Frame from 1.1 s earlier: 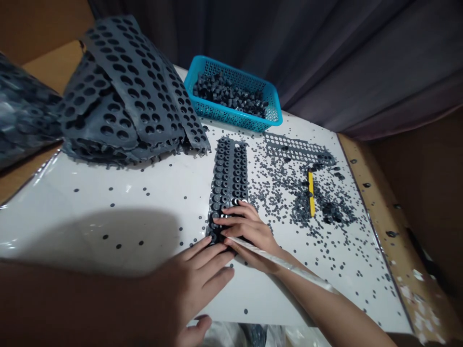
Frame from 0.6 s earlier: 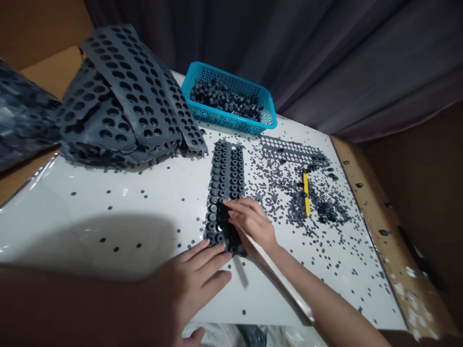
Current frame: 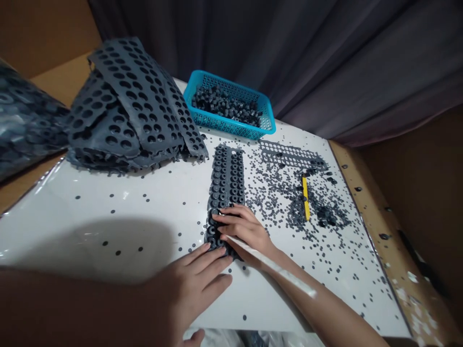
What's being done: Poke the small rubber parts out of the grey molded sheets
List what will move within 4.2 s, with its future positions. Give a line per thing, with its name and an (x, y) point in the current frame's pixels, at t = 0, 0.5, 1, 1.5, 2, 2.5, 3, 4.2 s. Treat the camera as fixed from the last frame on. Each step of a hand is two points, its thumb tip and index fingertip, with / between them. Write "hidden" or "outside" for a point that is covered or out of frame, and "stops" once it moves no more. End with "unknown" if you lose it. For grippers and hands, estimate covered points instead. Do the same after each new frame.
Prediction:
thin white poking stick: (271, 263) (276, 258) (265, 259) (269, 239) (261, 245) (264, 227) (264, 214) (260, 202)
left hand: (189, 327)/(232, 282) (217, 298)/(230, 279) (220, 298)/(229, 280) (214, 286)/(228, 279) (216, 289)/(227, 279) (216, 287)/(228, 280) (220, 291)/(226, 280) (225, 297)/(229, 280)
right hand: (221, 235)/(220, 233) (231, 220)/(226, 221) (221, 225)/(217, 223) (226, 218)/(222, 217) (229, 204)/(221, 202) (224, 206)/(220, 207) (227, 194)/(224, 195) (225, 187)/(222, 190)

